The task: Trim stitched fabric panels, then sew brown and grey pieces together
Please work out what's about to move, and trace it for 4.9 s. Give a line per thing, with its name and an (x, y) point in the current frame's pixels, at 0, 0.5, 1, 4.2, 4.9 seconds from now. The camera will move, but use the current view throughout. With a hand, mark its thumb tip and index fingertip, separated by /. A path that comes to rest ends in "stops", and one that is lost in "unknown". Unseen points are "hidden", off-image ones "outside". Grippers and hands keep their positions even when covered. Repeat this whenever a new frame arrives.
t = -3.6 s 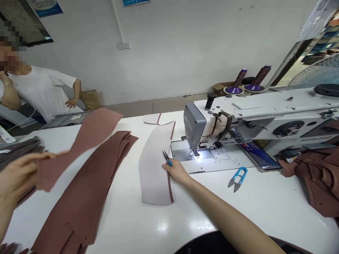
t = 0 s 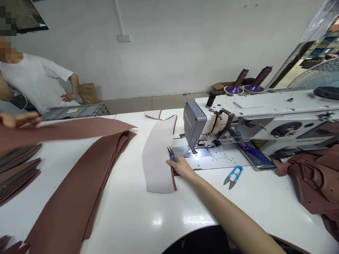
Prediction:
blue thread snips: (172, 155) (152, 183) hidden hidden (156, 195)
brown and grey fabric panel: (158, 155) (142, 178) (135, 207) (78, 191) (78, 191)
brown and grey fabric panel: (157, 114) (157, 114) (157, 114) (139, 207) (147, 232)
right hand: (167, 161)/(171, 163) (147, 191)/(150, 192) outside unknown

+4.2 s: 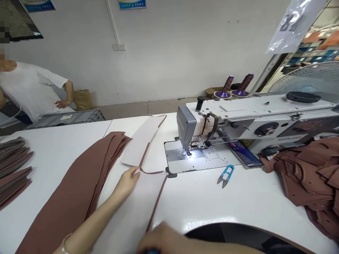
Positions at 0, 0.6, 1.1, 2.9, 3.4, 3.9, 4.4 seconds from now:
blue thread snips: hidden (152, 197) (146, 195) (161, 160) (158, 192) outside (148, 206)
brown and grey fabric panel: (135, 210) (144, 235) (141, 234) (61, 199) stops
brown and grey fabric panel: (142, 141) (142, 141) (142, 141) (149, 163) (136, 200) (127, 219) (144, 246)
left hand: (144, 172)/(143, 171) (138, 206)/(134, 206) (138, 200)/(142, 195) (52, 197)/(62, 195) (153, 160)/(154, 166) (138, 174)/(139, 170) (139, 218)/(140, 219)

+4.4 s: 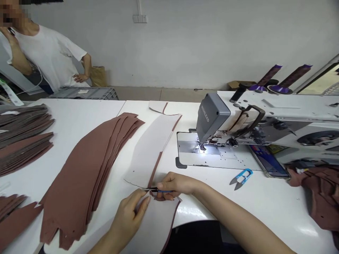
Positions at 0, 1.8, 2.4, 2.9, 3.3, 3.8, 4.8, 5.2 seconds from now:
blue thread snips: (158, 190) (175, 154) (149, 192) (157, 236) (163, 179) (160, 177) (178, 145) (177, 145)
brown and grey fabric panel: (151, 226) (75, 119) (80, 173) (80, 173) (80, 173) (80, 173) (80, 173) hidden
brown and grey fabric panel: (151, 150) (160, 159) (137, 182) (143, 194) (151, 214) (153, 210) (96, 175) (81, 165)
brown and grey fabric panel: (161, 107) (161, 107) (161, 107) (161, 107) (161, 107) (161, 107) (168, 147) (167, 147)
left hand: (147, 199)/(148, 200) (28, 125)/(44, 139) (114, 151)/(119, 152) (158, 154)/(157, 154) (151, 186)/(151, 185) (150, 179)/(155, 175) unknown
right hand: (156, 186)/(158, 199) (170, 159)/(175, 163) (143, 196)/(149, 198) outside/(138, 248) (160, 173)/(162, 188) (165, 181)/(166, 190) (172, 151)/(178, 153) (172, 151)/(176, 154)

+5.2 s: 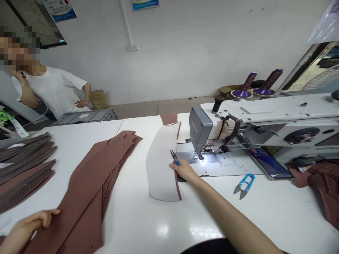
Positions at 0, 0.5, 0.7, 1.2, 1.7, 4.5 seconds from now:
blue thread snips: (175, 158) (146, 226) (151, 216) (165, 189) (159, 197) (161, 206)
brown and grey fabric panel: (162, 162) (127, 209) (134, 218) (143, 223) (151, 230) (83, 193)
brown and grey fabric panel: (169, 119) (169, 119) (169, 119) (169, 119) (169, 119) (142, 237)
left hand: (60, 219)/(45, 229) (135, 171)/(136, 170) (160, 162)/(160, 169) (148, 183)/(151, 185) (150, 199)/(147, 197) (151, 195)/(153, 197)
right hand: (170, 165)/(175, 167) (137, 234)/(139, 232) outside (165, 192)/(168, 207) (157, 192)/(162, 206) (153, 220)/(151, 210)

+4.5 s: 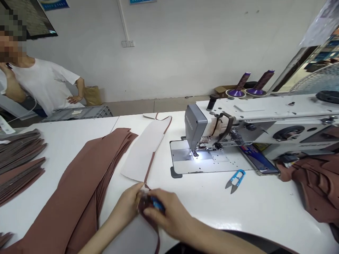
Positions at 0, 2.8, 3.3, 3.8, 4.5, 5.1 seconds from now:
blue thread snips: (155, 202) (147, 197) (151, 219) (158, 253) (155, 200) (158, 202)
brown and grey fabric panel: (135, 233) (78, 192) stops
brown and grey fabric panel: (145, 148) (137, 184) (141, 202) (144, 214) (147, 238) (149, 239)
left hand: (146, 192)/(148, 194) (79, 184)/(93, 178) (158, 163)/(154, 171) (149, 179)/(149, 175) (141, 210)/(150, 203) (143, 209)/(154, 204)
right hand: (147, 217)/(145, 207) (142, 200)/(146, 202) unknown

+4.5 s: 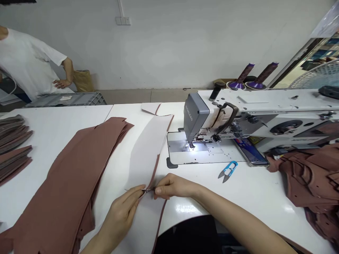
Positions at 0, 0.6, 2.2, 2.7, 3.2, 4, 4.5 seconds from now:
blue thread snips: (150, 189) (153, 191) (171, 152) (142, 191) (146, 189) (152, 185) (164, 162)
brown and grey fabric panel: (142, 226) (145, 228) hidden (70, 172) stops
brown and grey fabric panel: (147, 150) (147, 150) (157, 150) (133, 177) (136, 195) (147, 222) (146, 220)
right hand: (155, 192)/(157, 201) (157, 194)/(159, 202) (164, 159)/(167, 161) (134, 199)/(134, 196) (145, 253)/(140, 240) (156, 181)/(158, 195) (159, 160)/(160, 172)

